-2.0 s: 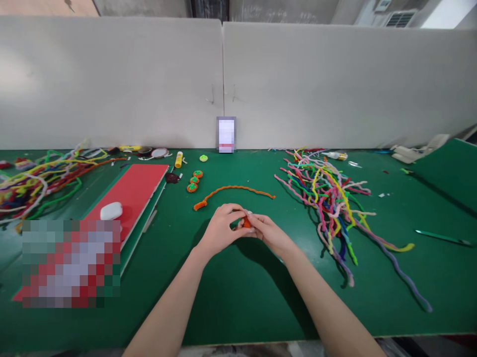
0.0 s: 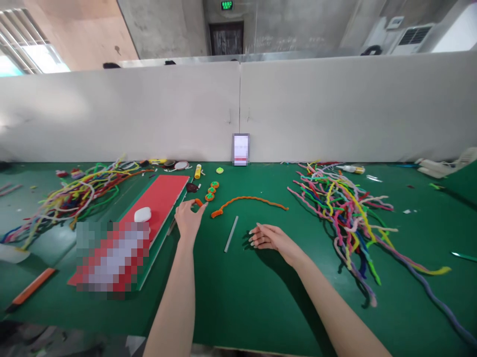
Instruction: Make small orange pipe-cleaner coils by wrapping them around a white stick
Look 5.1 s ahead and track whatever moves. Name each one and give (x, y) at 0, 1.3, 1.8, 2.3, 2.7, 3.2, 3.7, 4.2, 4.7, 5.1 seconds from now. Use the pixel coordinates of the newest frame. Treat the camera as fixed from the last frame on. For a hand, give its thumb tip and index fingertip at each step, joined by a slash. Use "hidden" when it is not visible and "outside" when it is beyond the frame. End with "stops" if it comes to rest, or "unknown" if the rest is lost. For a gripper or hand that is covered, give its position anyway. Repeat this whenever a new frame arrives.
small orange pipe-cleaner coil: (216, 213) (216, 213) (216, 213) (216, 213) (216, 213) (216, 213) (216, 213) (216, 213) (213, 212) (208, 207)
long orange pipe cleaner: (253, 198) (253, 198) (253, 198) (253, 198) (253, 198) (249, 189) (245, 189) (272, 201) (268, 208) (264, 214)
thin white stick: (231, 234) (231, 234) (231, 234) (231, 234) (231, 234) (234, 241) (249, 227) (287, 206) (299, 204) (275, 210)
left hand: (205, 204)/(198, 203) (206, 203)/(201, 205) (206, 202)/(205, 200) (231, 204)/(228, 196) (227, 204)/(227, 205) (222, 200)/(222, 199) (220, 200)/(221, 200) (245, 209)/(242, 213) (241, 207)/(238, 204) (268, 222)/(268, 216)
right hand: (259, 224)/(253, 233) (254, 218)/(248, 226) (255, 217)/(249, 226) (255, 216)/(249, 223) (240, 250)/(237, 232) (235, 247)/(235, 237) (248, 225)/(252, 232) (292, 204)/(283, 209) (306, 199)/(290, 204) (279, 208)/(266, 213)

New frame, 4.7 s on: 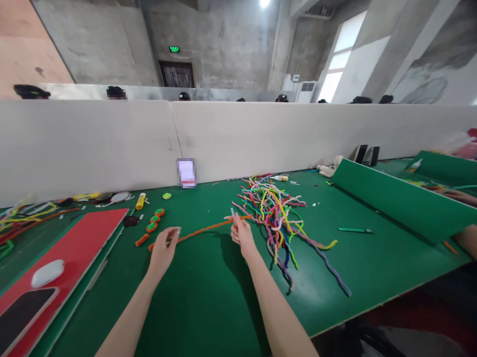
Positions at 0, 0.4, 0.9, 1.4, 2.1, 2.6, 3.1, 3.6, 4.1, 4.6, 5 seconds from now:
long orange pipe cleaner: (210, 228) (206, 235) (203, 242) (195, 237) (192, 264) (174, 287) (165, 298) (160, 304) (165, 292) stops
thin white stick: (234, 218) (212, 229) (215, 223) (218, 222) (212, 226) (199, 246) (191, 247) (190, 249) (196, 228) (196, 225) (192, 233)
left hand: (180, 233)/(180, 231) (208, 242)/(210, 236) (203, 243)/(207, 247) (192, 238)/(193, 249) (201, 246)/(204, 260) (193, 237)/(196, 251) (180, 233)/(184, 249) (179, 232)/(181, 245) (195, 247)/(199, 255) (196, 247)/(195, 256) (198, 248)/(196, 255)
right hand: (236, 214)/(228, 220) (213, 226)/(206, 234) (215, 226)/(210, 226) (218, 226)/(214, 225) (218, 228)/(212, 229) (204, 247)/(198, 246) (201, 250)/(195, 257) (198, 256)/(193, 264) (205, 243)/(203, 246) (207, 237)/(203, 244) (203, 243)/(202, 251)

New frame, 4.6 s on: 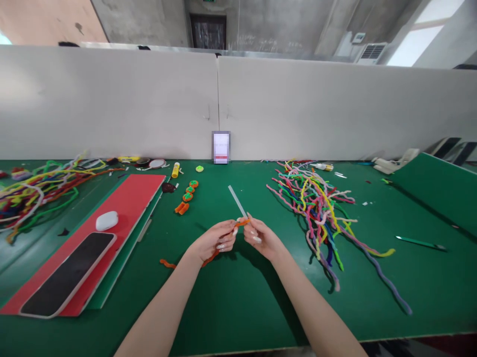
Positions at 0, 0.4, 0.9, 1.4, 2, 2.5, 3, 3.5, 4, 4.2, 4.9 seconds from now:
long orange pipe cleaner: (207, 261) (207, 260) (156, 281) (161, 279) (159, 287) (178, 274) (185, 266) (198, 252) (245, 230) (243, 243) (176, 283)
thin white stick: (238, 202) (232, 209) (222, 235) (217, 237) (217, 255) (232, 232) (232, 229) (230, 211) (238, 222) (222, 253) (238, 224)
left hand: (238, 225)/(235, 233) (238, 225)/(234, 232) (236, 225)/(233, 232) (236, 222)/(233, 233) (231, 227)/(227, 237) (232, 221)/(230, 231) (228, 220)/(229, 230) (244, 230)/(246, 236) (241, 223)/(237, 233) stops
right hand: (249, 217)/(244, 223) (245, 222)/(242, 230) (238, 229)/(236, 243) (235, 229)/(238, 242) (231, 237)/(232, 243) (236, 228)/(234, 237) (235, 226)/(237, 235) (246, 213)/(247, 227) (250, 221)/(256, 238) (242, 237)/(249, 247) (243, 223)/(243, 232)

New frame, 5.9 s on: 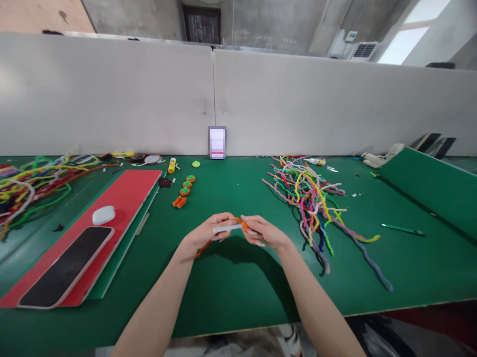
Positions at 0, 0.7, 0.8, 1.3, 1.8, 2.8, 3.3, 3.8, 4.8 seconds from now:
long orange pipe cleaner: (206, 246) (197, 249) (198, 250) (207, 246) (205, 246) (205, 248) (213, 245) (239, 224) (201, 237)
thin white stick: (228, 228) (230, 219) (230, 216) (227, 208) (228, 223) (225, 252) (232, 223) (236, 218) (230, 202)
left hand: (235, 223)/(234, 228) (231, 218)/(226, 229) (231, 216)/(228, 228) (238, 222)/(244, 226) (236, 231)/(243, 227) (235, 245)/(242, 248) (235, 225)/(240, 225) (233, 215)/(238, 209) (236, 212)/(235, 221)
right hand: (245, 218)/(249, 232) (239, 218)/(247, 231) (240, 216)/(246, 228) (246, 206)/(247, 221) (243, 213)/(247, 229) (240, 231)/(245, 246) (236, 224)/(245, 234) (238, 218)/(240, 232) (245, 209)/(237, 208)

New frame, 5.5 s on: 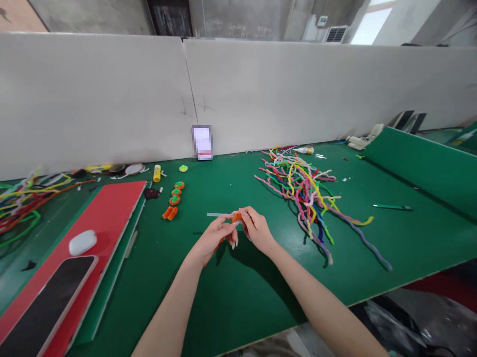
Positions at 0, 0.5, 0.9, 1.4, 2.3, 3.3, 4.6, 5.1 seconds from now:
long orange pipe cleaner: (236, 217) (236, 221) (242, 230) (180, 261) (238, 225) (236, 214) (199, 258) (195, 265)
thin white stick: (222, 215) (220, 225) (228, 242) (228, 242) (220, 227) (224, 210) (231, 221) (229, 223)
left hand: (237, 224)/(238, 219) (236, 229)/(234, 226) (239, 237)/(240, 243) (239, 238)/(241, 243) (236, 231)/(237, 228) (225, 217)/(220, 206) (229, 222)/(234, 227) (230, 222)/(232, 206)
right hand: (242, 212)/(237, 218) (240, 214)/(241, 225) (239, 218)/(246, 235) (236, 223)/(245, 239) (239, 215)/(252, 235) (242, 210)/(242, 226) (236, 218)/(238, 235) (238, 217)/(237, 232)

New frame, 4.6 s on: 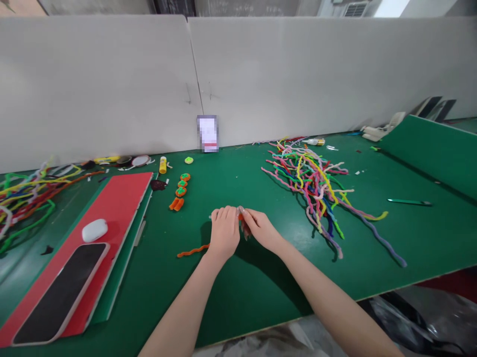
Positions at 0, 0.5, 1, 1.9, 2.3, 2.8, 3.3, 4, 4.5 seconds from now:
long orange pipe cleaner: (205, 248) (201, 254) (206, 240) (225, 216) (243, 216) (247, 314) (199, 283) (205, 273) (201, 275)
thin white stick: (237, 212) (235, 215) (237, 214) (236, 197) (244, 191) (243, 314) (246, 279) (249, 265) (248, 268)
left hand: (235, 214)/(240, 218) (236, 214)/(238, 197) (234, 215)/(241, 199) (239, 208)/(232, 227) (245, 213)/(238, 230) (248, 303)/(231, 319) (251, 260)/(242, 269) (251, 266)/(245, 267) (250, 269)/(243, 267)
right hand: (242, 210)/(244, 226) (244, 209)/(243, 224) (238, 215)/(244, 225) (249, 201)/(251, 212) (255, 202)/(250, 208) (278, 326)/(272, 319) (251, 291)/(256, 295) (248, 280)/(245, 275) (250, 275)/(250, 279)

